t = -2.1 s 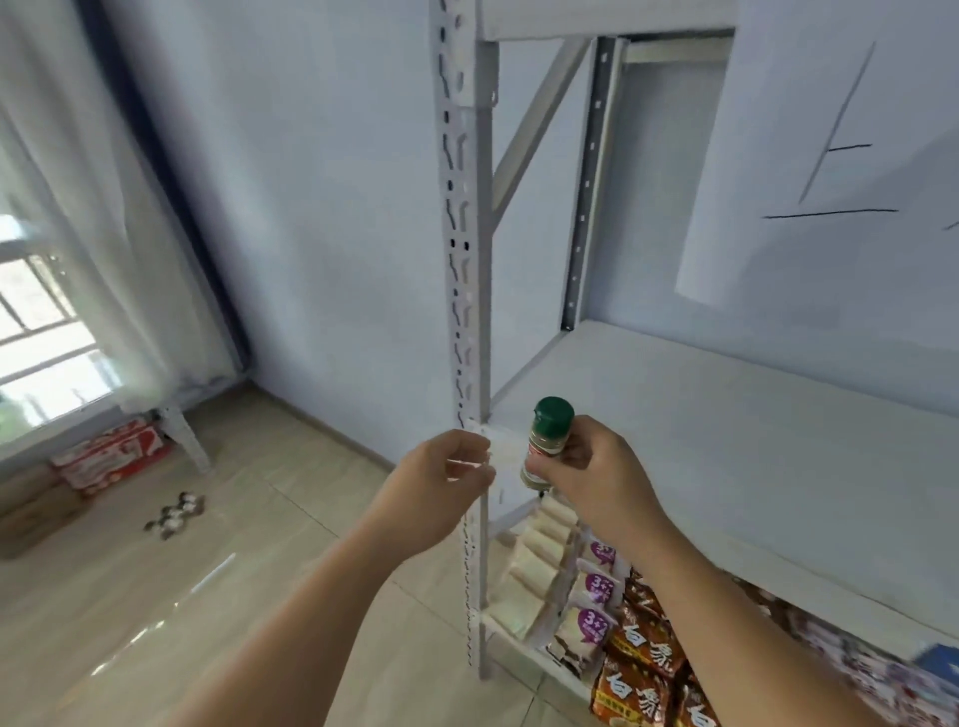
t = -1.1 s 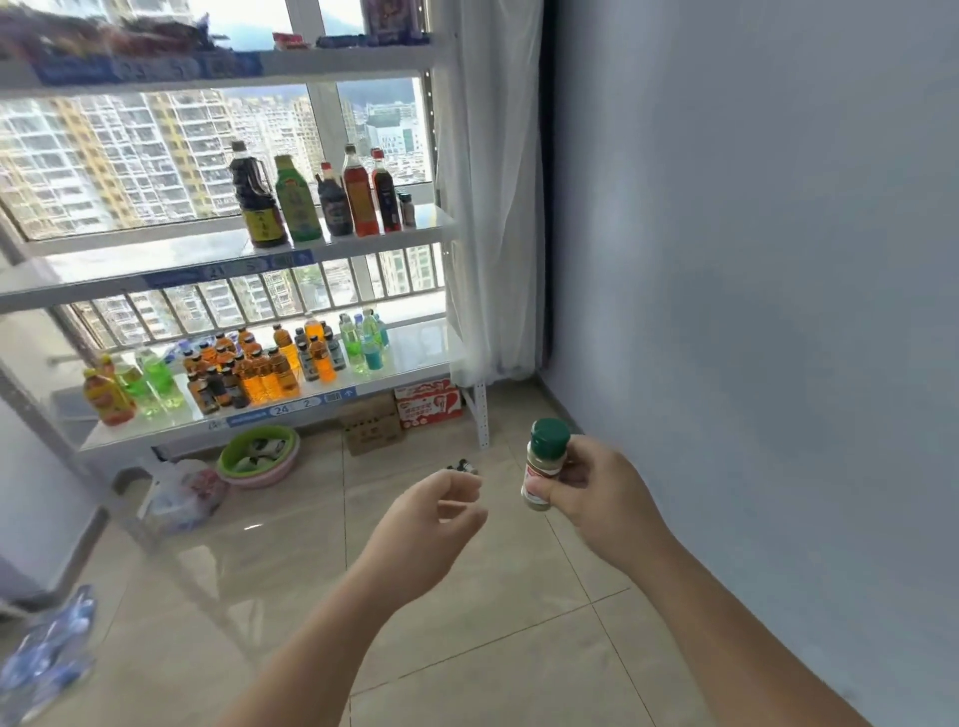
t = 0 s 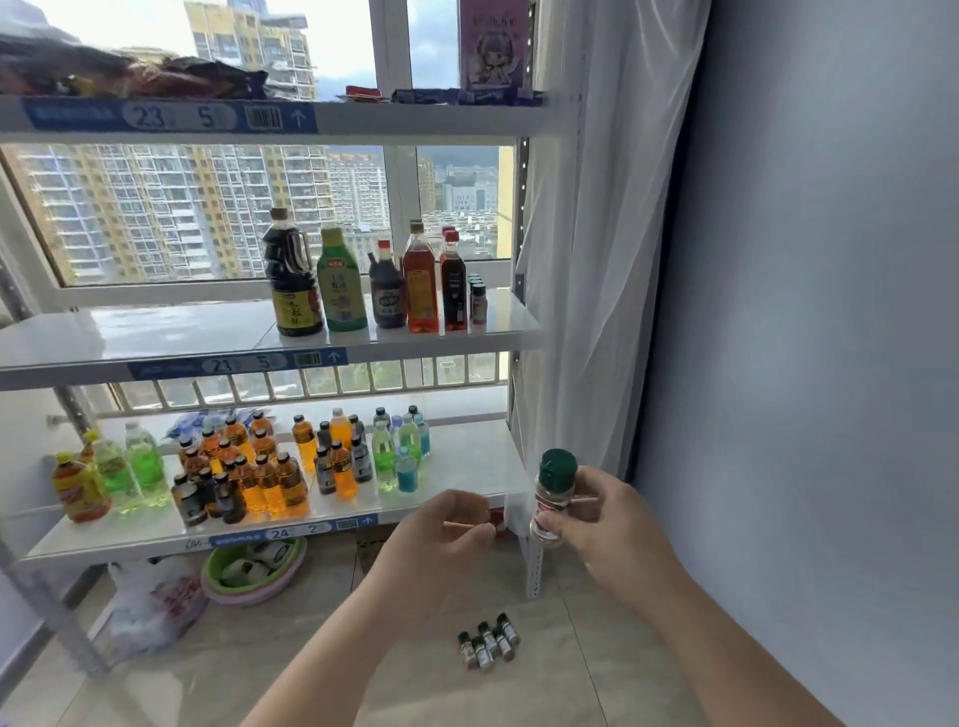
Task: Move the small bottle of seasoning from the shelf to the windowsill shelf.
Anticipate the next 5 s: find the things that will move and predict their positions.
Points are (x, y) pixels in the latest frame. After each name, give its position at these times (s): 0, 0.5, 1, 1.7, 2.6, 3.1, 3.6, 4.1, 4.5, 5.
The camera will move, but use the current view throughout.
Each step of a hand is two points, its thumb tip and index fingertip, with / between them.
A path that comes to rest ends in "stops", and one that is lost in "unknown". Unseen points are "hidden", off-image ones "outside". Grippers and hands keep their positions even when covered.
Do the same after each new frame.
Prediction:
green-capped seasoning bottle: (553, 495) (499, 402) (488, 322) (480, 313) stops
left hand: (489, 523)/(490, 507) (451, 420)/(452, 411) (455, 345)/(455, 340) (449, 338)/(450, 334) (442, 416)/(443, 411) (444, 498)/(445, 493) (449, 542)/(450, 539) (455, 560)/(453, 557) (469, 617)/(467, 614) (468, 648)/(466, 642)
right hand: (534, 518)/(539, 486) (486, 409)/(490, 391) (483, 327)/(483, 315) (473, 311)/(479, 307) (489, 398)/(487, 388) (504, 496)/(504, 487) (520, 543)/(519, 537) (502, 567)/(503, 564) (494, 624)/(492, 622) (486, 656)/(481, 650)

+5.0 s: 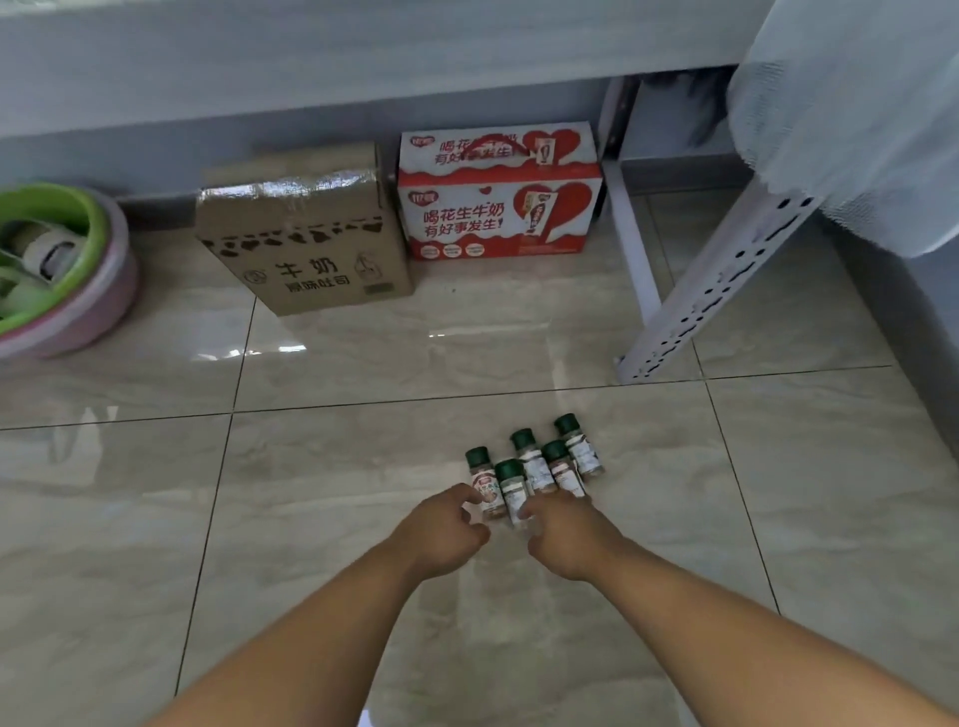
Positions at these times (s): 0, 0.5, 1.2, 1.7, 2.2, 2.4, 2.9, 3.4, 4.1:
green-capped seasoning bottle with red and white label: (485, 481) (485, 481) (471, 493) (479, 447) (523, 358) (521, 281) hidden hidden hidden
seasoning bottle with bright green cap: (514, 492) (514, 492) (521, 513) (536, 454) (574, 382) (617, 324) hidden hidden hidden
left hand: (486, 526)/(482, 497) (500, 551)/(502, 488) (483, 533)/(479, 518) (484, 461)/(462, 458) (529, 419)/(498, 375) (535, 358)/(514, 293) unknown
right hand: (532, 537)/(517, 509) (519, 554)/(504, 502) (518, 555)/(519, 540) (523, 474)/(531, 461) (549, 425)/(566, 386) (573, 390)/(585, 330) unknown

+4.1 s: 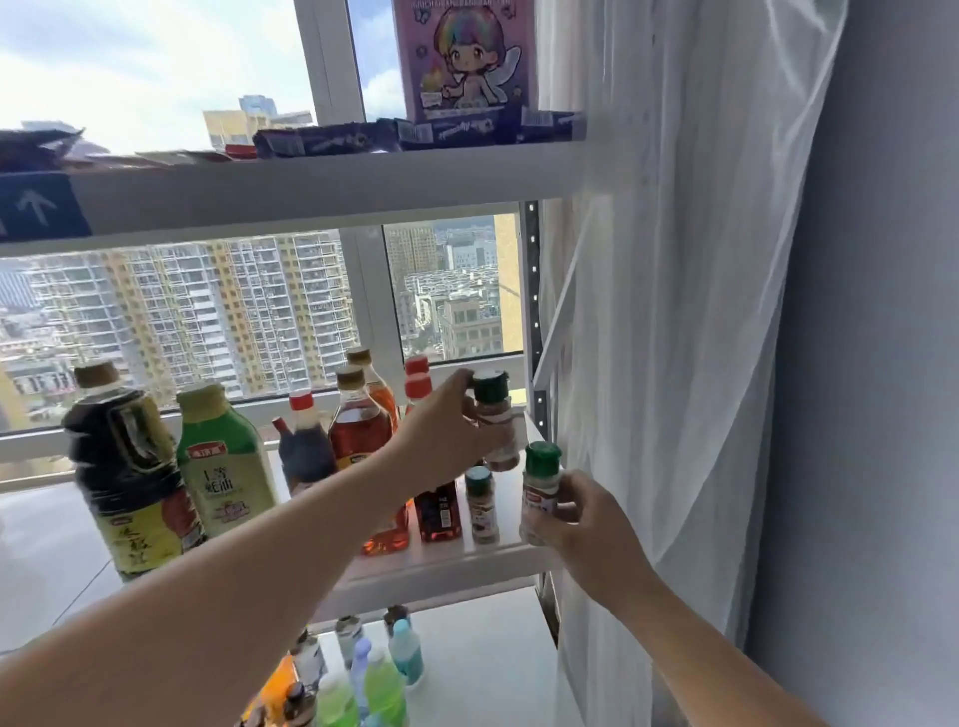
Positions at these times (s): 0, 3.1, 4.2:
green-capped seasoning bottle with red and white label: (496, 420) (500, 400) hidden
seasoning bottle with bright green cap: (539, 492) (498, 432) (498, 432)
left hand: (515, 427)/(496, 394) (537, 455)/(535, 465) outside
right hand: (524, 511)/(532, 494) (522, 486)/(525, 475) outside

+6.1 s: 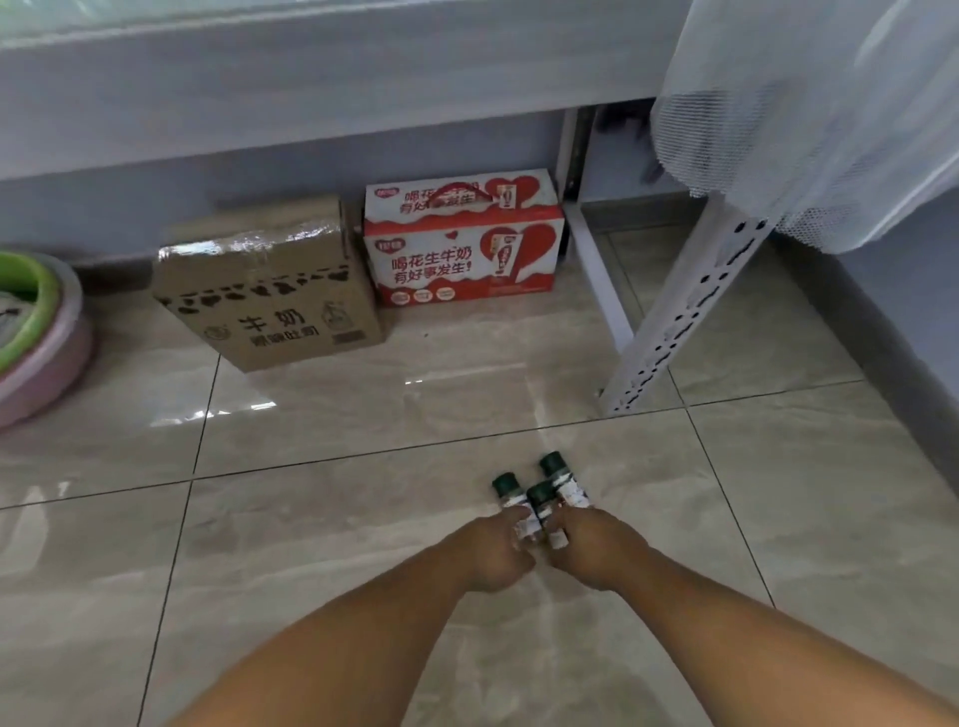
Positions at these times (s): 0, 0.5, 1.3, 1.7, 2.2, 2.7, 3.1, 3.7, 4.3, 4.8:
green-capped bottle of pale seasoning: (517, 507) (507, 508) (511, 412) (521, 319) hidden hidden hidden hidden hidden hidden
green-capped bottle of brown seasoning: (548, 514) (549, 515) (546, 415) (578, 347) outside hidden hidden hidden hidden hidden
left hand: (533, 555)/(524, 504) (525, 565)/(528, 521) (525, 454)/(512, 414) (539, 379)/(535, 330) outside unknown
right hand: (549, 557)/(547, 537) (548, 573)/(535, 538) (525, 455)/(528, 426) (536, 388)/(544, 334) outside unknown

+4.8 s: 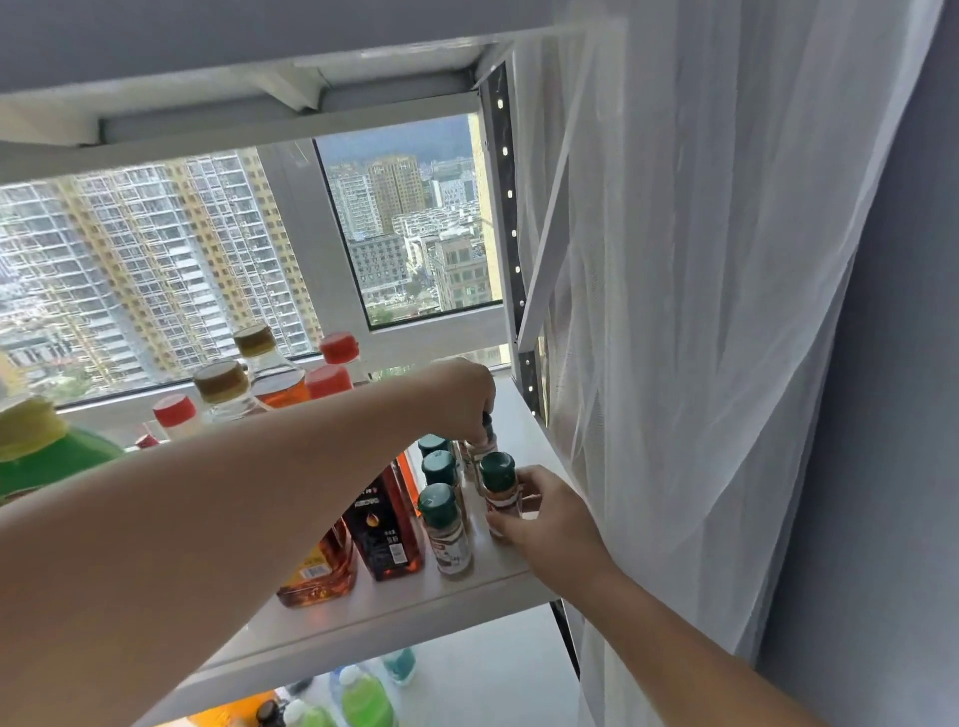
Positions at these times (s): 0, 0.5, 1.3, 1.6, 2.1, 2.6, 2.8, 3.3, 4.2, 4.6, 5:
green-capped bottle of brown seasoning: (502, 496) (488, 491) stops
left hand: (482, 434)/(473, 419) (477, 436)/(474, 420) (463, 390)/(490, 384) (503, 449)/(522, 453) (397, 667)/(410, 644) outside outside outside outside outside outside
right hand: (488, 513)/(498, 484) (478, 506)/(491, 480) (480, 509)/(505, 473) (508, 539)/(511, 517) (528, 665)/(530, 636) outside outside outside outside outside outside

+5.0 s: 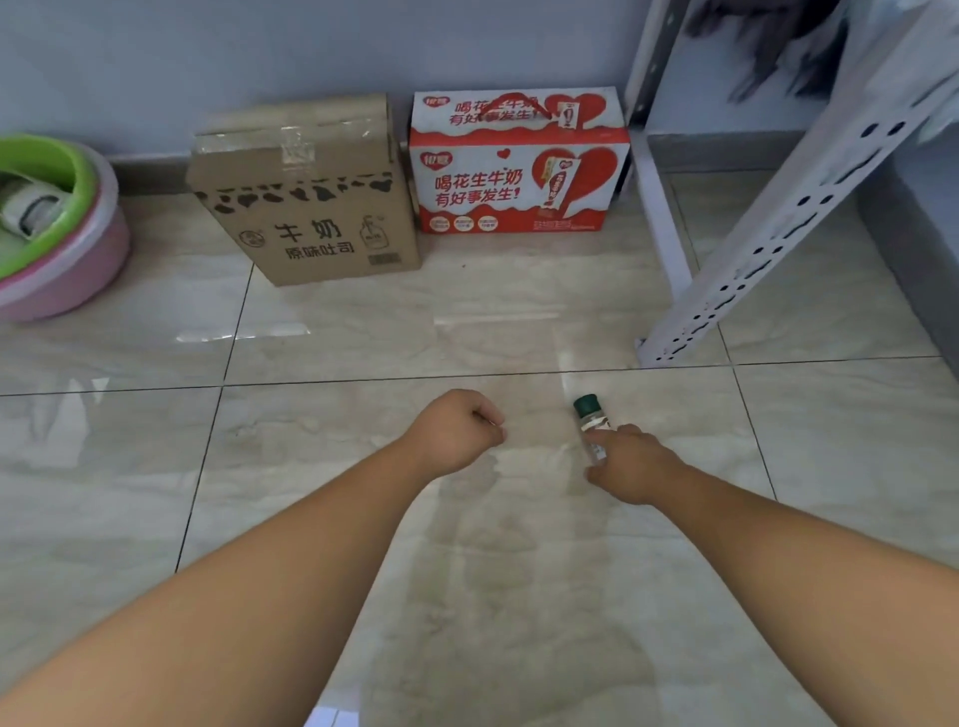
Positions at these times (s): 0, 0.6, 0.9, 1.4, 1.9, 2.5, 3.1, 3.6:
green-capped seasoning bottle with white label: (595, 426) (593, 409) (557, 353) outside hidden hidden hidden hidden
left hand: (504, 430)/(501, 422) (525, 429)/(522, 422) (555, 349)/(535, 358) outside unknown
right hand: (585, 472)/(585, 439) (592, 432)/(604, 418) (554, 397)/(556, 366) outside unknown

